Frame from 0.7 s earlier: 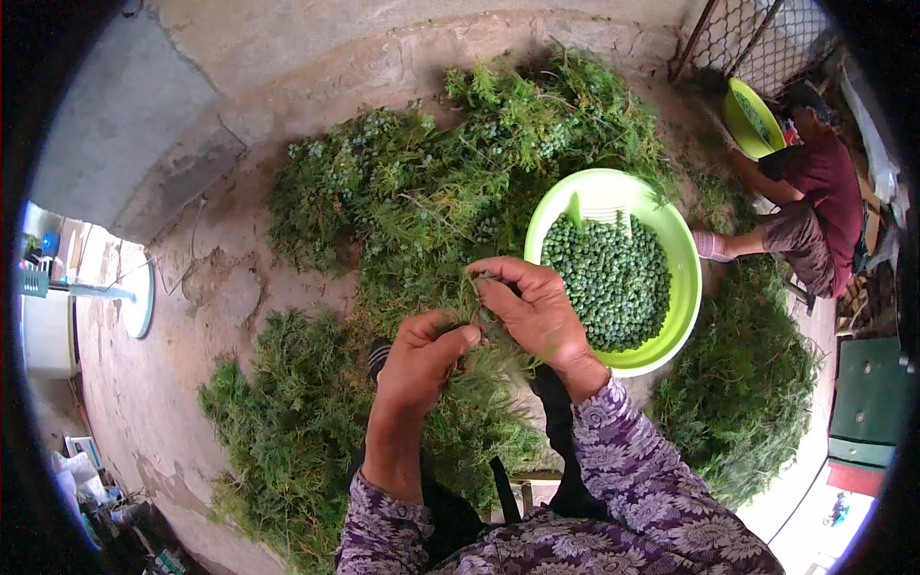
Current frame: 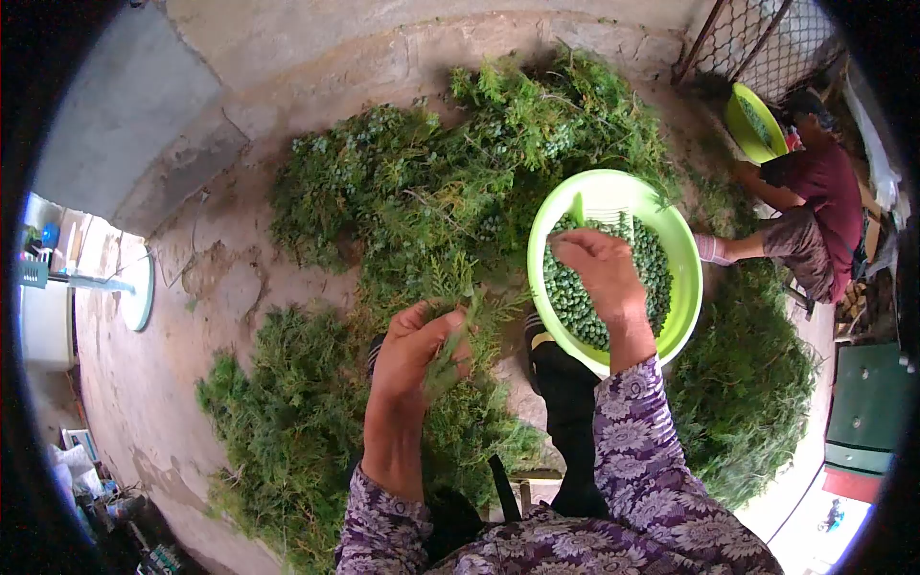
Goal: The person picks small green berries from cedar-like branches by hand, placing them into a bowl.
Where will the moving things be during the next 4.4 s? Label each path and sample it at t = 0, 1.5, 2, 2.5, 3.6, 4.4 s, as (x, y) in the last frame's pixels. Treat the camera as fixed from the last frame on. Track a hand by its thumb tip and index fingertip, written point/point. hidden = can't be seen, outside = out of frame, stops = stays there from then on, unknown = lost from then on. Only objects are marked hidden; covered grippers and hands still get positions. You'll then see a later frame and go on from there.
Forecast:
green cedar sprig: (457, 319) (288, 301) (358, 255) (404, 265) (417, 266) (377, 270)
small cedar twig with green berries: hidden hidden (452, 352) (479, 322) (478, 304) hidden
left hand: (457, 318)/(466, 313) (294, 290)/(305, 283) (341, 275)/(350, 266) (444, 310)/(436, 277) (441, 293)/(437, 281) (392, 305)/(379, 294)
right hand: (567, 248)/(565, 236) (419, 398)/(423, 378) (433, 318)/(424, 331) (469, 276)/(454, 311) (482, 269)/(462, 305) (553, 244)/(543, 231)

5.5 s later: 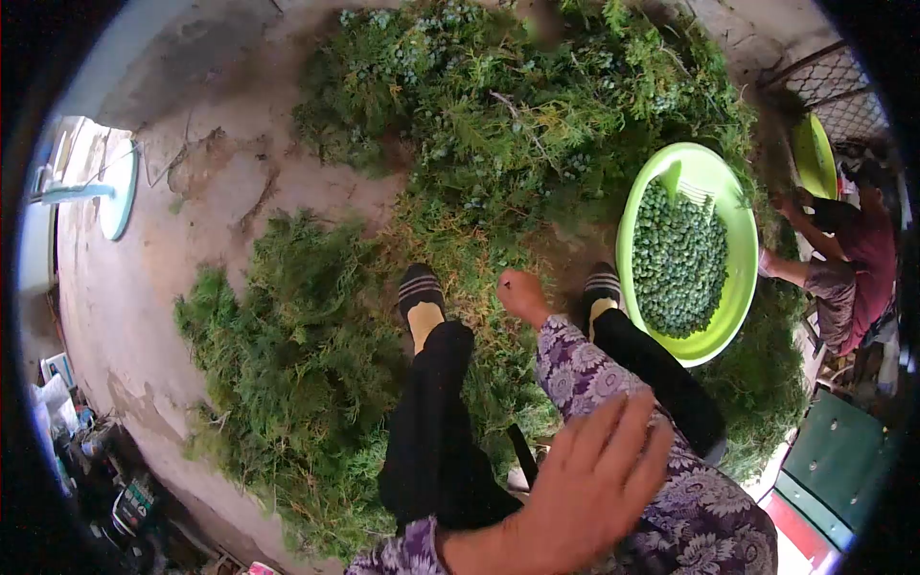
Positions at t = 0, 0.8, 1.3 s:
left hand: (644, 473)/(663, 419) (594, 451)/(599, 423) (576, 443)/(580, 416)
right hand: (499, 287)/(503, 288) (510, 276)/(505, 282) (495, 226)/(513, 206)

